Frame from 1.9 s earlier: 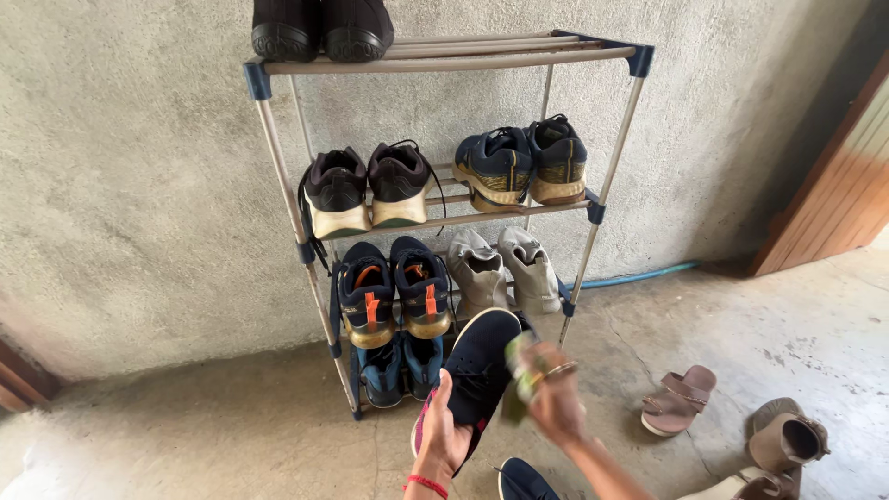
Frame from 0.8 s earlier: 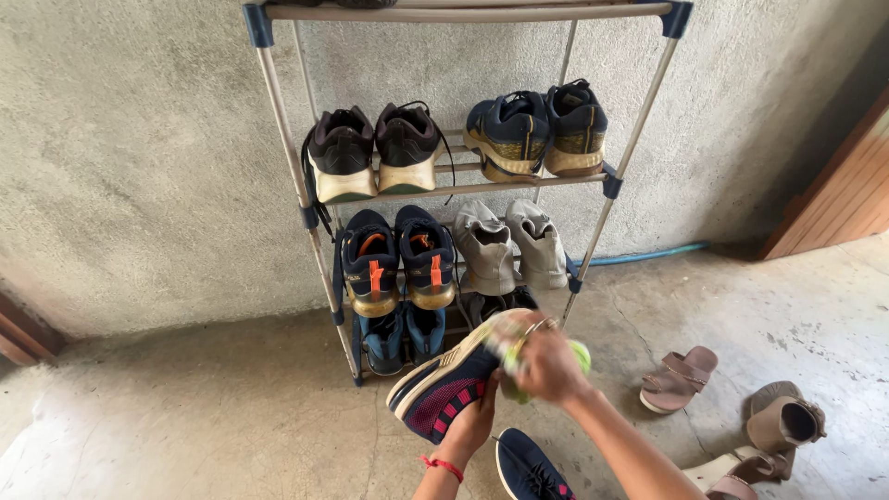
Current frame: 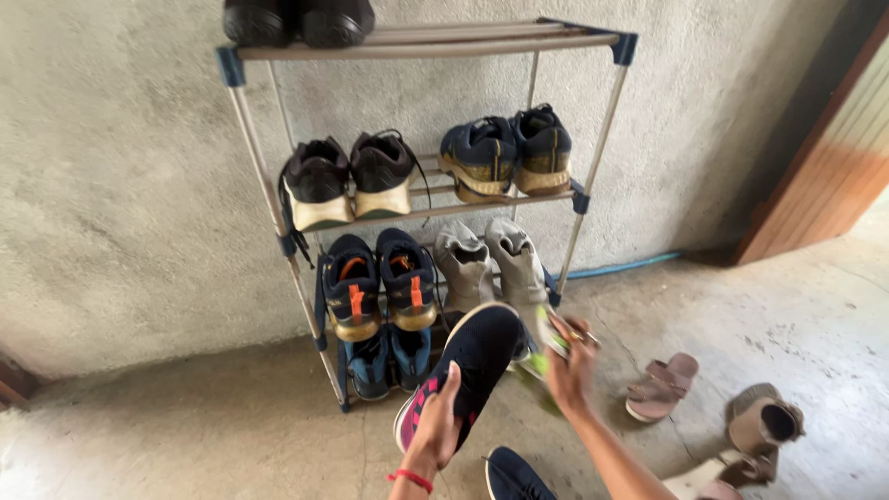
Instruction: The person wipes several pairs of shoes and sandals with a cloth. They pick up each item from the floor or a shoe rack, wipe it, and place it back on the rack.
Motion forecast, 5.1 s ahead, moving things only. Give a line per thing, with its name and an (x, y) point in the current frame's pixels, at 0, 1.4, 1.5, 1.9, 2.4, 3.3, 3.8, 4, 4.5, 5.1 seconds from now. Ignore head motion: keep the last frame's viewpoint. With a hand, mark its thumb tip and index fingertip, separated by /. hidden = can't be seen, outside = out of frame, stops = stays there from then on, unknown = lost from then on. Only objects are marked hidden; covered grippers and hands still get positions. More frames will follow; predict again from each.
green and white cloth: (542, 353) (479, 381) (507, 401) (481, 356) (516, 413) (501, 471) (496, 416) (547, 387) (482, 431) (568, 387)
navy and pink sneaker: (465, 372) (445, 366) (455, 372) (452, 386) (460, 367) (417, 348) (451, 384) (461, 398) (474, 340) (463, 277)
left hand: (452, 366)/(471, 378) (418, 362)/(448, 355) (428, 364)/(454, 365) (426, 372)/(456, 366) (409, 359)/(449, 349) (415, 342)/(422, 337) (447, 361)/(453, 376) (449, 347)/(464, 360) (450, 304)/(453, 308) (547, 280)/(532, 288)
right hand: (547, 340)/(546, 311) (482, 394)/(476, 357) (489, 387)/(469, 356) (475, 367)/(460, 337) (522, 390)/(512, 349) (506, 429)/(492, 400) (504, 370)/(491, 341) (491, 375)/(468, 350) (492, 396)/(482, 363) (532, 312)/(546, 274)

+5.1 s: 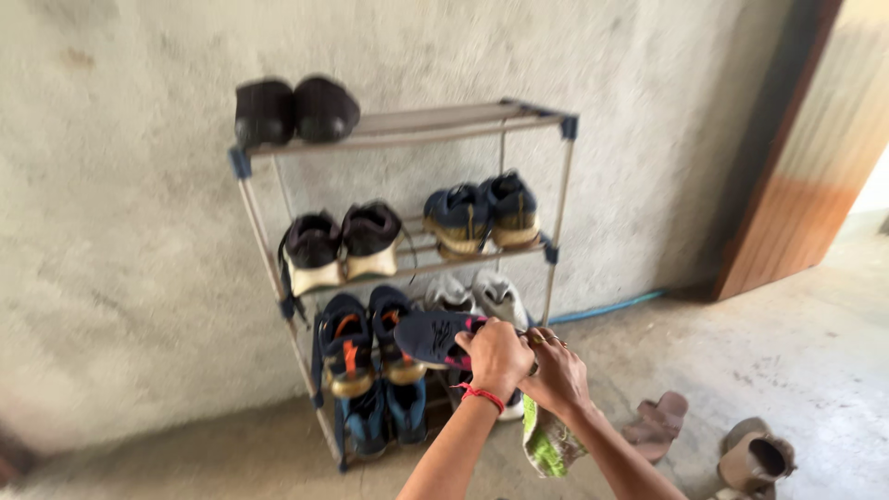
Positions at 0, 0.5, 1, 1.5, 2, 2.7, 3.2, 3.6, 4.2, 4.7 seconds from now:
green and white cloth: (549, 442) (561, 322) (561, 223) (548, 204) (530, 186) (547, 307) outside outside outside outside
navy and pink sneaker: (447, 340) (540, 184) (549, 105) (525, 108) (512, 101) (530, 106) stops
navy and pink sneaker: outside outside outside outside outside outside outside outside outside (501, 419)
left hand: (524, 339)/(512, 347) (512, 175)/(491, 158) (456, 181)/(445, 147) (443, 185)/(443, 146) (444, 183)/(443, 144) (485, 250)/(476, 207) (495, 473)/(483, 439) outside outside/(471, 492) (500, 427)/(505, 450)
right hand: (513, 370)/(523, 334) (557, 249)/(597, 237) (555, 157)/(596, 156) (538, 142)/(569, 136) (520, 129)/(562, 117) (555, 257)/(570, 234) (530, 446)/(531, 429) outside outside (513, 443)/(523, 443)

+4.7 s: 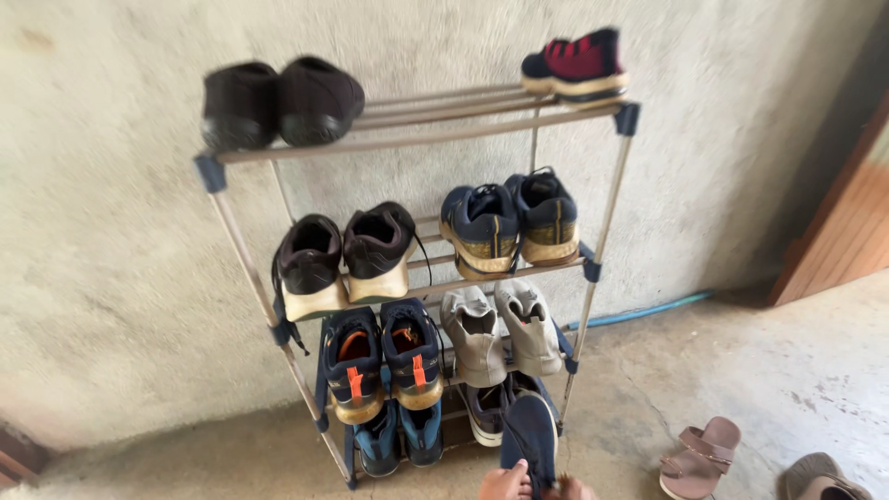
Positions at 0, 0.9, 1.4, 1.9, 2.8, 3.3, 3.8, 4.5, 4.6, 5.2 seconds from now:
green and white cloth: outside outside outside (496, 481) (572, 445) (511, 478) (558, 425) (556, 439) (533, 454) (517, 438)
navy and pink sneaker: (529, 444) (512, 385) (507, 443) (475, 475) (480, 473) (463, 477) (469, 470) (469, 446) (468, 442) (451, 455)
left hand: (527, 448)/(531, 472) (476, 420)/(490, 413) (465, 442)/(486, 433) (453, 476)/(483, 463) (447, 471)/(483, 457) (458, 470)/(485, 456) (459, 467)/(483, 453) (422, 452)/(460, 429) (421, 450)/(460, 428) (476, 455)/(492, 444)
right hand: (540, 465)/(552, 464) (531, 451)/(548, 454) (522, 491)/(532, 487) (488, 487)/(493, 451) (563, 452)/(575, 411) (525, 488)/(498, 450) (534, 450)/(522, 406) (557, 463)/(554, 416) (545, 463)/(522, 423) (528, 446)/(498, 407)

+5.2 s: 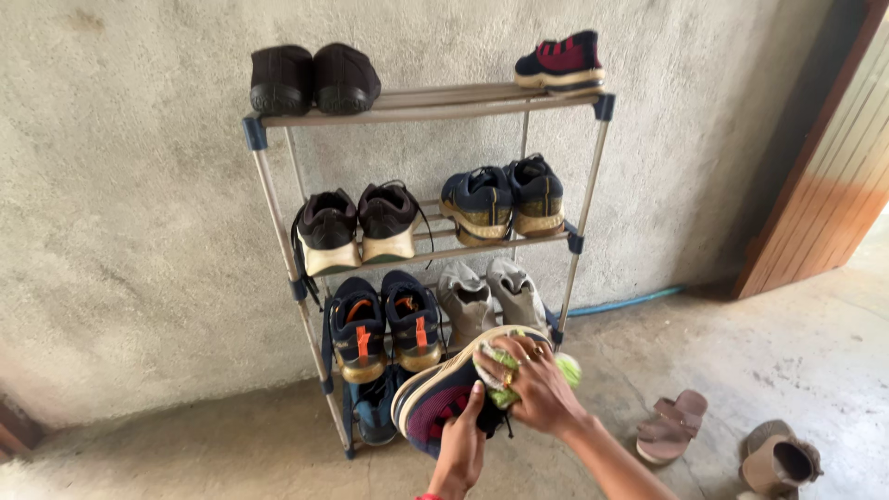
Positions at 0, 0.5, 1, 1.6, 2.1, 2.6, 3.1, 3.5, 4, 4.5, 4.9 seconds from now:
green and white cloth: (508, 369) (512, 362) (491, 390) (520, 376) (531, 413) (487, 408) (522, 428) (516, 434) (520, 469) (552, 446) (559, 462)
navy and pink sneaker: (451, 393) (455, 406) (477, 428) (491, 443) (478, 416) (424, 395) (415, 389) (406, 397) (453, 407) (479, 423) (459, 393)
left hand: (474, 388)/(486, 385) (482, 404)/(491, 411) (484, 411)/(477, 422) (503, 422)/(501, 418) (478, 371)/(503, 369) (463, 385)/(478, 403) (473, 409)/(471, 399) (451, 370)/(450, 399) (462, 366)/(465, 390) (507, 413)/(480, 393) (498, 412)/(498, 402)
right hand: (517, 378)/(493, 343) (508, 385)/(487, 348) (494, 402)/(484, 373) (520, 375)/(511, 344) (526, 408)/(529, 378) (500, 406)/(477, 378) (508, 389)/(479, 363) (510, 417)/(496, 388) (531, 423)/(524, 382) (541, 401)/(540, 386) (538, 415)/(540, 393)

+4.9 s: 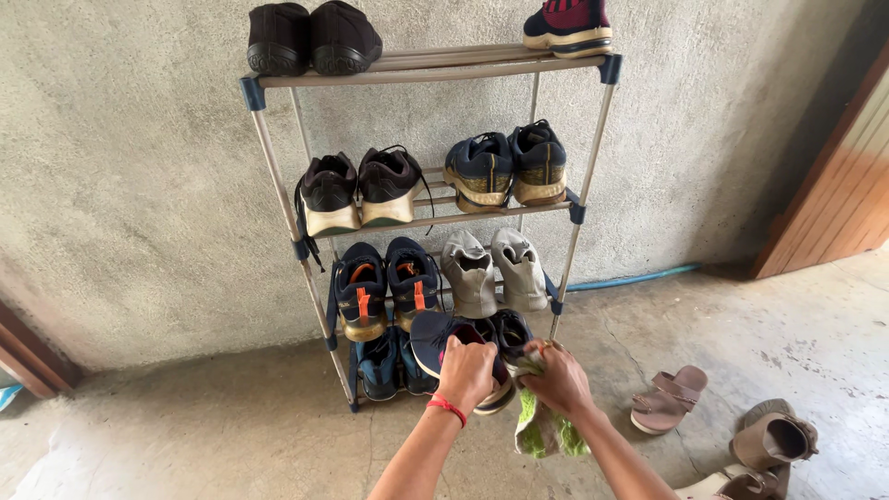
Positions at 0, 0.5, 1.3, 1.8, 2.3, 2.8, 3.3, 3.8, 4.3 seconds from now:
green and white cloth: (542, 421) (547, 407) (549, 228) (530, 122) (524, 109) (550, 146) (543, 236) (555, 237) (438, 255)
navy and pink sneaker: (451, 354) (452, 307) (522, 112) (502, 37) (501, 42) (505, 48) stops
navy sneaker with yellow trim: (479, 169) (479, 169) (479, 169) (479, 169) (479, 169) (479, 169) (476, 150) (484, 131) (483, 121)
left hand: (486, 372)/(486, 363) (485, 336)/(489, 339) (471, 95)/(486, 83) (446, 121)/(452, 79) (461, 120)/(460, 86) (467, 143)/(478, 88) (491, 193)/(484, 164) (506, 188)/(500, 165) (378, 181)/(360, 155)
right hand: (524, 377)/(529, 357) (518, 367)/(512, 290) (552, 162)/(564, 153) (526, 58)/(539, 51) (531, 50)/(538, 31) (532, 89)/(546, 54) (544, 194)/(549, 160) (549, 192)/(563, 159) (421, 214)/(413, 164)

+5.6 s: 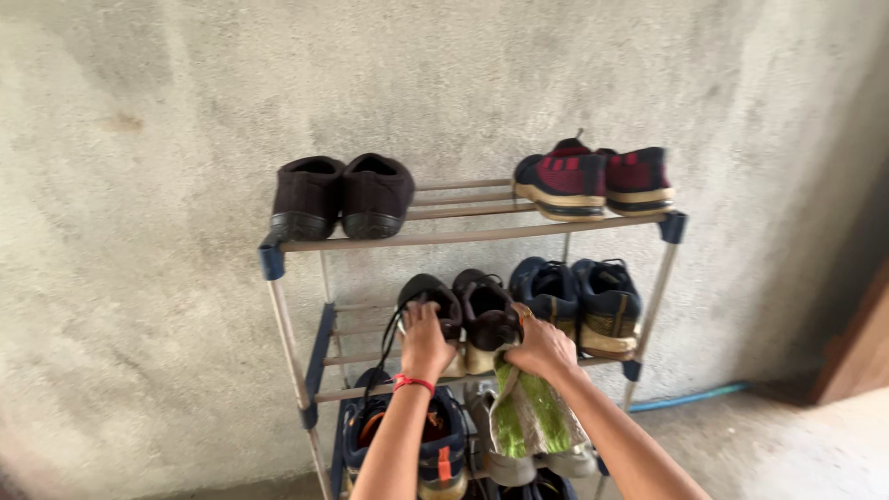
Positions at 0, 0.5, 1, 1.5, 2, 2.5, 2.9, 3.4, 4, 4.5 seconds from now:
green and white cloth: (531, 411) (584, 365) (567, 286) (561, 253) (591, 259) (659, 263) (799, 483) outside (365, 470) (358, 445)
navy and pink sneaker: (635, 179) (635, 179) (636, 176) (614, 189) (617, 188) (711, 145) (872, 310) (645, 420) (385, 328) (364, 312)
navy and pink sneaker: (561, 181) (561, 181) (561, 181) (560, 172) (549, 178) (620, 136) (728, 284) (535, 384) (321, 318) (316, 324)
left hand: (454, 337)/(439, 308) (585, 357)/(554, 273) (588, 254)/(554, 224) (589, 195)/(556, 150) (593, 202)/(562, 177) (642, 206)/(623, 173) (766, 399)/(736, 352) outside/(540, 465) (348, 393)/(313, 376) (343, 375)/(315, 366)
right hand: (517, 354)/(522, 302) (572, 304)/(584, 295) (617, 215)/(634, 180) (602, 209)/(625, 174) (604, 205)/(630, 173) (685, 201)/(737, 162) (800, 384)/(860, 354) (616, 489)/(654, 461) (399, 376)/(423, 335) (369, 363)/(379, 342)

